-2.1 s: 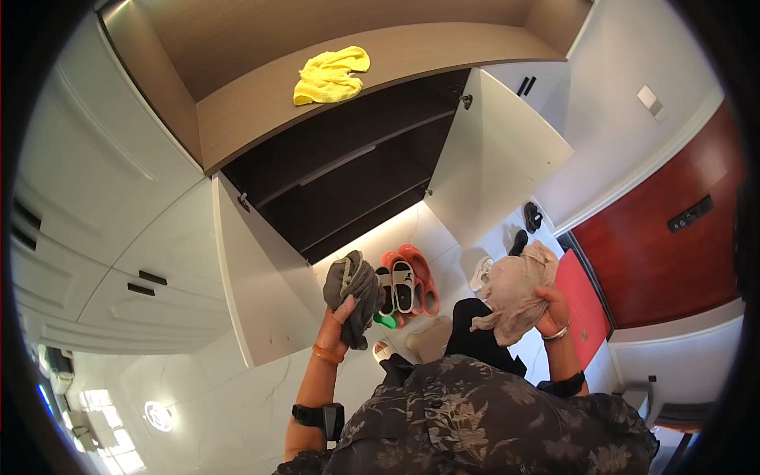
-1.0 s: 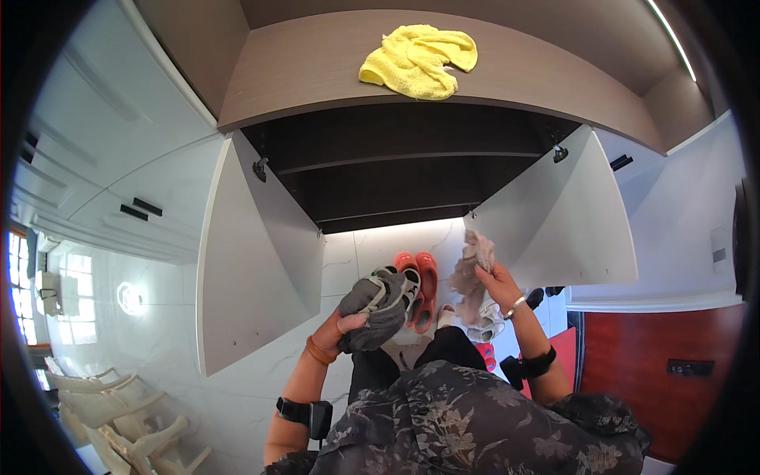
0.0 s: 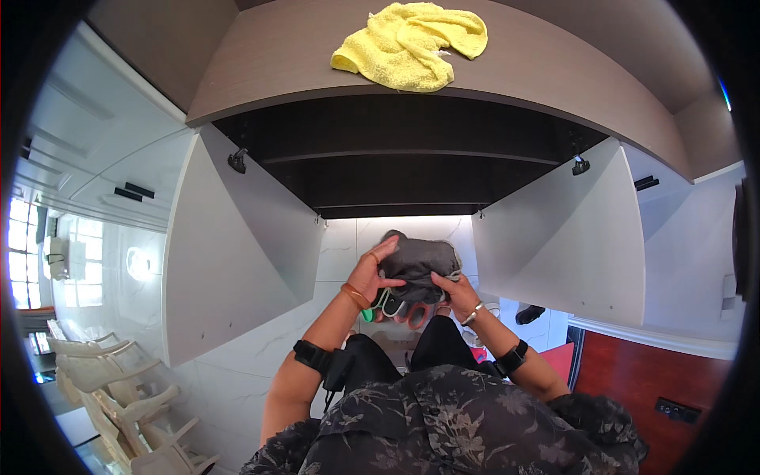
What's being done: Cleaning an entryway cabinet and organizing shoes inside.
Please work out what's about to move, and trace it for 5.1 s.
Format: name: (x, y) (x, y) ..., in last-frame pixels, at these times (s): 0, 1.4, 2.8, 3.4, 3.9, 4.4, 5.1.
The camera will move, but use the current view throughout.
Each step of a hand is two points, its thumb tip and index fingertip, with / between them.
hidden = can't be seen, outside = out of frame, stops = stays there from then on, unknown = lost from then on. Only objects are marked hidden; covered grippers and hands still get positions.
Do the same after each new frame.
dark gray cloth with light trim: (419, 267) (492, 144) (329, 116) (521, 112) (393, 95) (283, 121) (536, 132)
pale pinkish-beige cloth: hidden (302, 185) (306, 166) (306, 169) (313, 162) (298, 169) (320, 245)
left hand: (396, 246)/(399, 238) (303, 125)/(287, 111) (302, 125)/(292, 116) (294, 126)/(284, 116) (301, 129)/(295, 122) (282, 139)/(289, 136) (293, 224)/(305, 240)
right hand: (429, 280)/(428, 271) (482, 127)/(487, 122) (316, 114)/(314, 91) (516, 125)/(515, 106) (384, 87)/(384, 68) (286, 138)/(268, 121) (538, 135)/(537, 121)

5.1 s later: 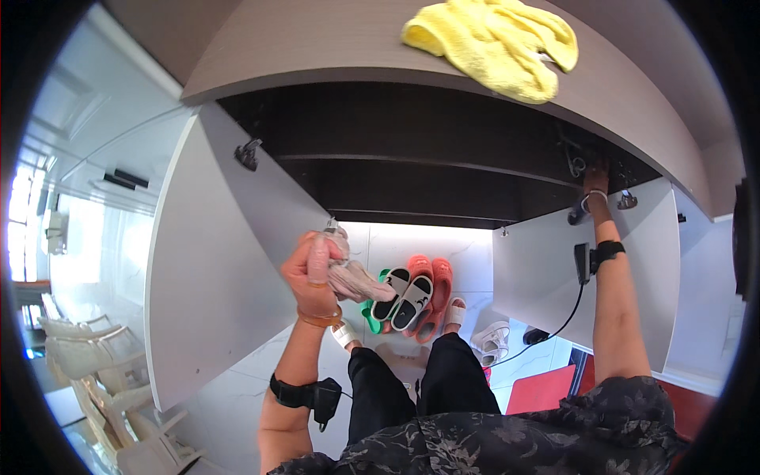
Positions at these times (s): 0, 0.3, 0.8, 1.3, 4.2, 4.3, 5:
dark gray cloth with light trim: (578, 154) (479, 123) (317, 137) (573, 139) (532, 264) (529, 265) (427, 291)
pale pinkish-beige cloth: (350, 273) (327, 301) (333, 289) (392, 288) (373, 324) (374, 326) (418, 319)
left hand: (318, 245)/(330, 264) (306, 276)/(319, 291) (304, 266)/(318, 281) (368, 261)/(375, 278) (360, 303)/(365, 308) (362, 304)/(367, 309) (430, 308)/(431, 279)
right hand: (580, 159)/(581, 143) (469, 123)/(474, 100) (332, 160)/(320, 139) (571, 142)/(575, 125) (556, 243)/(550, 232) (554, 248)/(548, 237) (427, 311)/(431, 291)

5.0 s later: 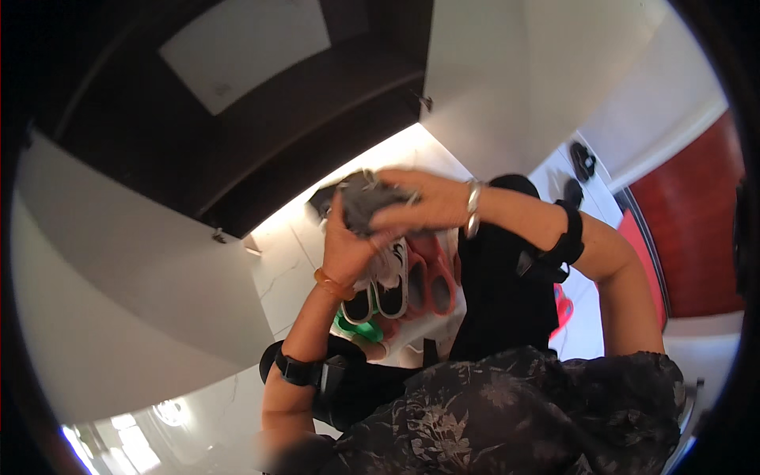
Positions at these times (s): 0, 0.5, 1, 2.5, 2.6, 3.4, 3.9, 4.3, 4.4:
dark gray cloth with light trim: (362, 199) (302, 256) (295, 280) (363, 109) (376, 82) (366, 43) (280, 96) (364, 53) (337, 64)
pale pinkish-beige cloth: (386, 259) (326, 296) (313, 313) (342, 164) (330, 130) (251, 192) (250, 192) (256, 181) (256, 182)
small beige plastic stool: (422, 341) (436, 348) (432, 360) hidden hidden hidden hidden hidden hidden
left hand: (392, 226)/(355, 178) (308, 266)/(299, 248) (300, 289)/(289, 271) (361, 94)/(351, 85) (333, 65)/(326, 57) (224, 160)/(219, 167) (220, 162)/(218, 172) (225, 152)/(224, 162) (225, 152)/(225, 163)
right hand: (380, 228)/(373, 199) (547, 315)/(547, 312) (532, 360)/(534, 358) (365, 109)/(354, 103) (398, 56)/(389, 55) (354, 69)/(353, 49) (299, 118)/(288, 110) (355, 68)/(354, 55) (329, 77)/(327, 62)

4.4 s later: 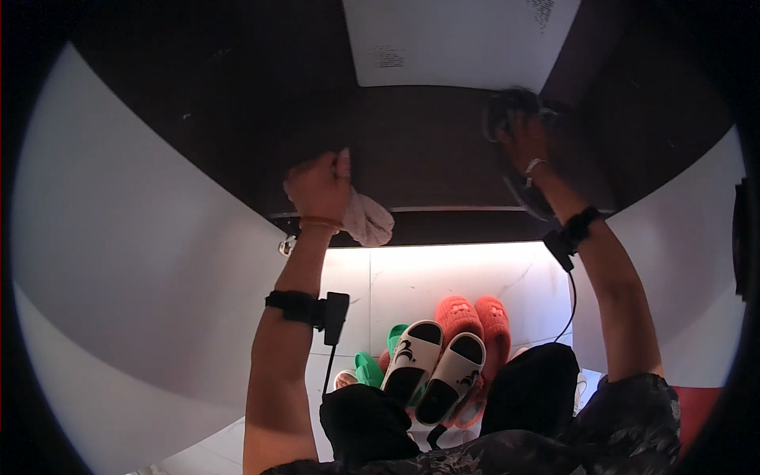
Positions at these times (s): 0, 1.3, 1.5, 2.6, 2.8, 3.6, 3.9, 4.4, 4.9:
dark gray cloth with light trim: (520, 125) (280, 186) (328, 187) (318, 192) (285, 196) (601, 237) (579, 289) (600, 191) (542, 228)
pale pinkish-beige cloth: (366, 220) (354, 291) (449, 338) (392, 379) (364, 356) (387, 352) (373, 328) (359, 275) (336, 229)
left hand: (346, 154)/(337, 166) (314, 197)/(340, 220) (398, 242)/(431, 278) (342, 327)/(386, 344) (307, 309)/(352, 317) (325, 296)/(366, 305) (333, 267)/(359, 273) (307, 187)/(302, 178) (350, 162)/(336, 149)
right hand: (505, 133)/(510, 114) (303, 219)/(277, 195) (382, 224)/(360, 197) (319, 240)/(320, 183) (286, 225)/(286, 187) (605, 224)/(613, 207) (611, 269)/(604, 260) (577, 204)/(588, 189) (552, 224)/(576, 210)

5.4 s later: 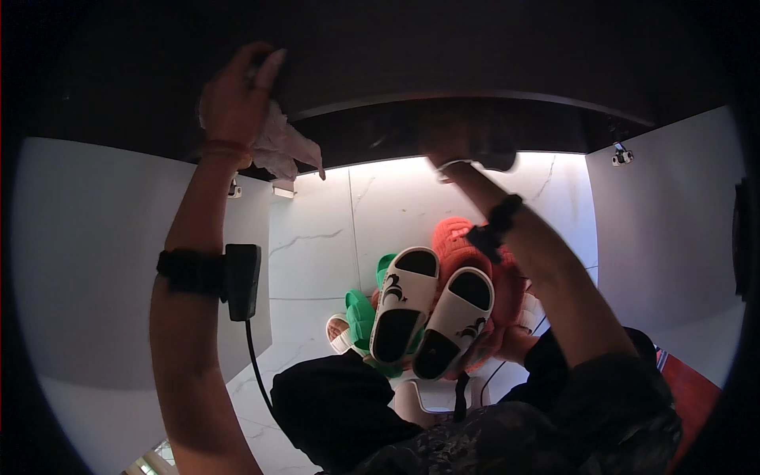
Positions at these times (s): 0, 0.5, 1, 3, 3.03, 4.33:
dark gray cloth with light trim: (463, 140) (552, 134) hidden (583, 195) (588, 196) (424, 405)
pale pinkish-beige cloth: (279, 142) (299, 129) (297, 134) (293, 135) (293, 132) hidden
left hand: (280, 57)/(268, 52) (298, 43)/(285, 39) (297, 52)/(286, 48) (286, 52)/(262, 52) (286, 53)/(259, 52) outside
right hand: (410, 137)/(410, 125) (543, 123)/(547, 107) (544, 103)/(553, 92) (599, 183)/(586, 163) (605, 184)/(592, 162) (562, 360)/(603, 241)

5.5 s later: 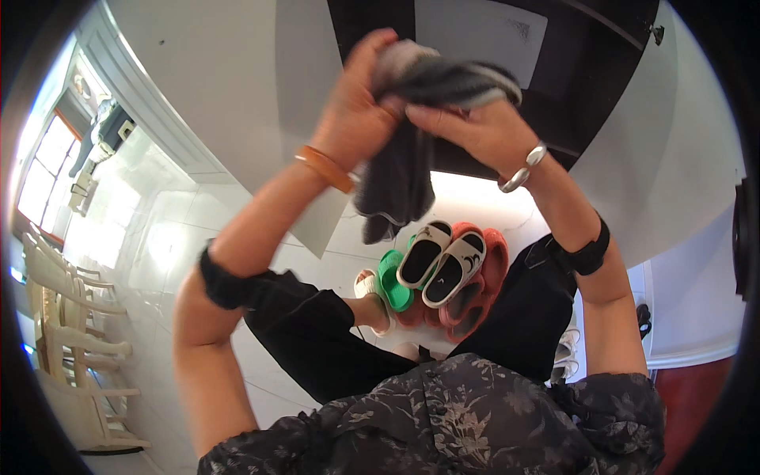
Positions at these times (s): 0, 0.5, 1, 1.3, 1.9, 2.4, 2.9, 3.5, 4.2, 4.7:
dark gray cloth with light trim: (410, 131) (160, 185) (182, 269) (165, 226) (201, 273) (282, 313) (291, 302) hidden hidden hidden
pale pinkish-beige cloth: (401, 59) (152, 131) (168, 249) (159, 205) (178, 258) (273, 295) hidden hidden hidden hidden
white and black slide sandal (left foot): (424, 254) (424, 254) (424, 254) (424, 254) (424, 254) (424, 254) (424, 254) (426, 248) (422, 242) (436, 236)
white and black slide sandal (right foot): (455, 268) (455, 268) (455, 268) (455, 268) (455, 268) (455, 268) (455, 268) (455, 268) (493, 259) (497, 247)
left hand: (411, 98)/(400, 41) (84, 157)/(69, 142) (155, 248)/(144, 234) (134, 206)/(123, 198) (184, 267)/(171, 246) (267, 307)/(257, 288) (247, 260)/(238, 249) (434, 240)/(429, 249) (402, 235)/(416, 233) (417, 223)/(435, 221)
right hand: (418, 125)/(415, 108) (499, 181)/(492, 175) (516, 194)/(513, 194) (497, 203)/(494, 201) (471, 209)/(469, 208) (464, 243)/(461, 242) (492, 246)/(485, 244) (434, 285)/(435, 280) (509, 265)/(504, 256) (512, 237)/(511, 228)

